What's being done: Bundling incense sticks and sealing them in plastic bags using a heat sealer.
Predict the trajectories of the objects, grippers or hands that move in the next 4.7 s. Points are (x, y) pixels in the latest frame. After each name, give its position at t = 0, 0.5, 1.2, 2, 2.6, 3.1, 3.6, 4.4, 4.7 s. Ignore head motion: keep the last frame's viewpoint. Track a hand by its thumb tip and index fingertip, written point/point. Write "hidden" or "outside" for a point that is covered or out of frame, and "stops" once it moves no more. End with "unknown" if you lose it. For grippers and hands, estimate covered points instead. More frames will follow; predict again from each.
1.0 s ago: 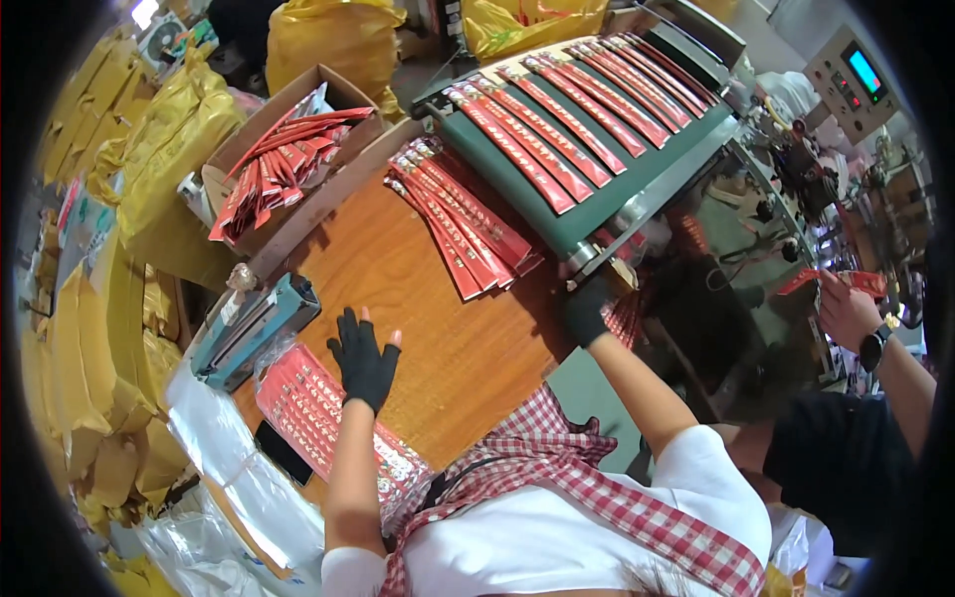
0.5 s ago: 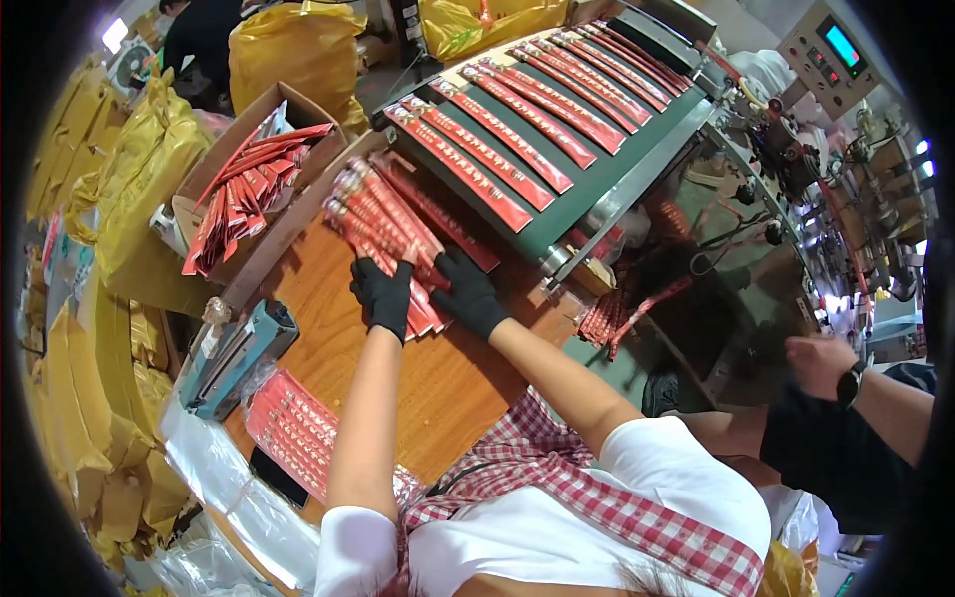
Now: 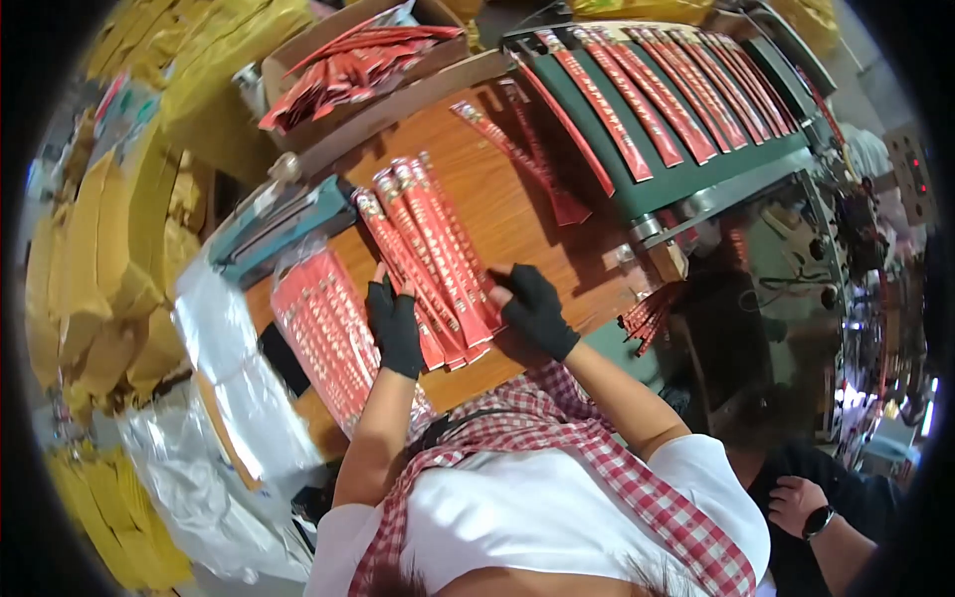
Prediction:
bundle of red incense stick packets: (428, 264) (433, 261) (447, 247) stops
clear plastic bag: hidden hidden hidden hidden (294, 445) (284, 416) (274, 414) hidden hidden
left hand: (410, 286)/(389, 262) (389, 285)/(384, 276) (407, 426)/(352, 395) (353, 462)/(339, 453) (273, 466)/(272, 458) (269, 452)/(273, 455) (270, 464)/(269, 462) (388, 298)/(367, 273) (407, 286)/(387, 257)
right hand: (489, 308)/(490, 273) (498, 273)/(498, 262) (382, 331)/(375, 310) (293, 405)/(283, 402) (286, 427)/(283, 423) (260, 375)/(265, 385) (276, 386)/(265, 368) (541, 292)/(549, 293) (534, 297)/(542, 291)

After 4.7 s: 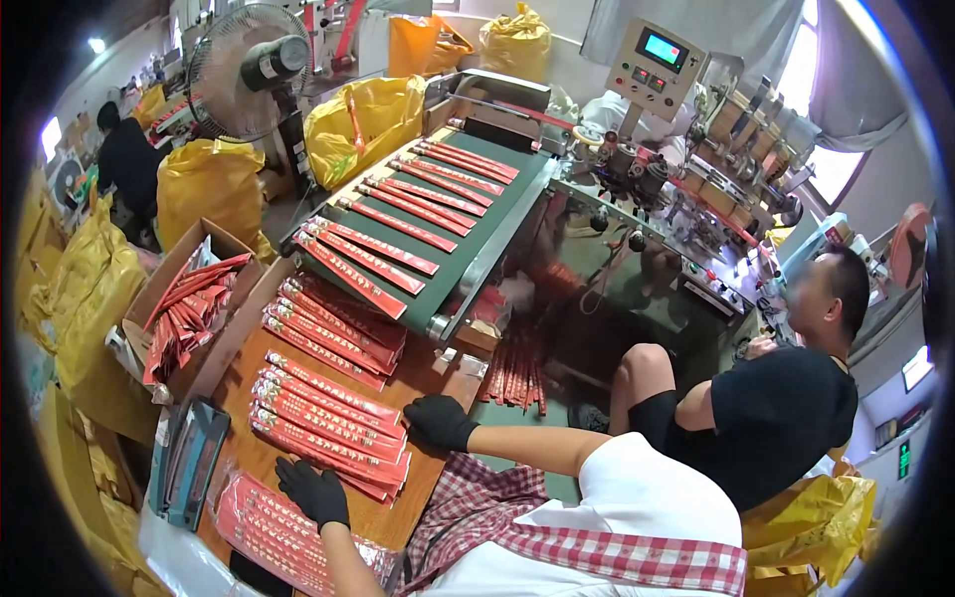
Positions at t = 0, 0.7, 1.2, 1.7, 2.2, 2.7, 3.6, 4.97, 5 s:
bundle of red incense stick packets: (331, 427) (331, 427) (331, 427) (331, 427) (334, 429) (317, 440) (318, 459) (306, 562) (303, 567)
left hand: (318, 476)/(289, 460) (318, 477)/(289, 456) (313, 477)/(285, 454) (329, 455)/(283, 445) (304, 412)/(263, 433) (270, 403)/(274, 404) (248, 483)/(254, 430) (236, 581)/(227, 520) (239, 588)/(227, 524)
right hand: (411, 427)/(414, 420) (412, 430)/(415, 419) (411, 430)/(414, 419) (433, 219)/(449, 189) (318, 359)/(323, 317) (296, 425)/(305, 403) (362, 505)/(273, 375) (229, 582)/(168, 543) (232, 590)/(164, 544)

